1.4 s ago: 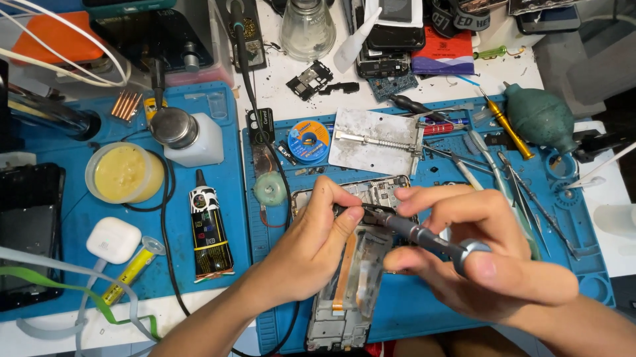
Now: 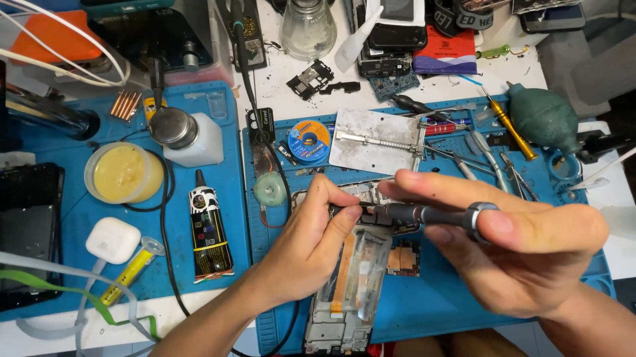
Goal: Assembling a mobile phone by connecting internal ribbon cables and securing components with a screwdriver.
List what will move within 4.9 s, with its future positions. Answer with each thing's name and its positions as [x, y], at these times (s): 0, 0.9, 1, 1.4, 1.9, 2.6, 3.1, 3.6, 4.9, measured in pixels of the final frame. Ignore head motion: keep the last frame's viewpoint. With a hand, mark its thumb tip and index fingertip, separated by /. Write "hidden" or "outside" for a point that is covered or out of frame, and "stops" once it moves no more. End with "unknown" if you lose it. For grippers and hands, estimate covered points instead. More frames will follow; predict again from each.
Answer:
grey precision screwdriver: [437, 216] [482, 248] [474, 243] [467, 240] [460, 242] [456, 248] [437, 239] [402, 239] [470, 181]
left hand: [353, 209]/[351, 210] [369, 227]/[368, 227] [370, 228]/[370, 228] [370, 230]/[372, 228] [369, 230]/[370, 228] [372, 231]/[377, 180] [372, 231]/[376, 167] [361, 223]/[365, 160] [361, 218]/[351, 151]
right hand: [449, 233]/[477, 221] [442, 258]/[456, 227] [433, 254]/[447, 220] [427, 252]/[440, 220] [429, 255]/[440, 222] [437, 265]/[442, 227] [489, 248]/[422, 227] [402, 274]/[445, 255] [401, 210]/[428, 185]

